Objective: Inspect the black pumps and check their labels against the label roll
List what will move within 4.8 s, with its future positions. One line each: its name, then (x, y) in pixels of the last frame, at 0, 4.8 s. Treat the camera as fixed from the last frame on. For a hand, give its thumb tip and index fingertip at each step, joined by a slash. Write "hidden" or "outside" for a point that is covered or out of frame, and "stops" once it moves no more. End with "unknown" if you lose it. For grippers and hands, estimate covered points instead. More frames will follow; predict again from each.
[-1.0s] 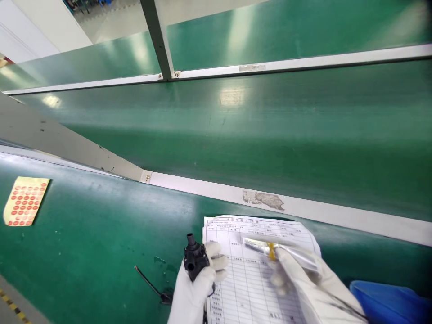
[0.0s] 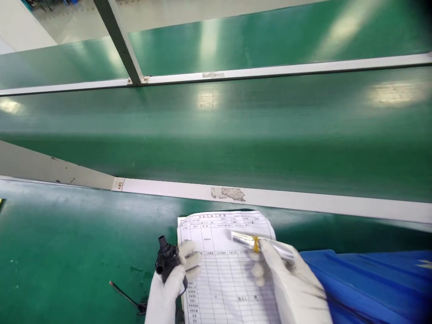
black pump with cable: (168, 260) (163, 268)
left hand: (180, 259)/(184, 258) (178, 268)/(188, 253)

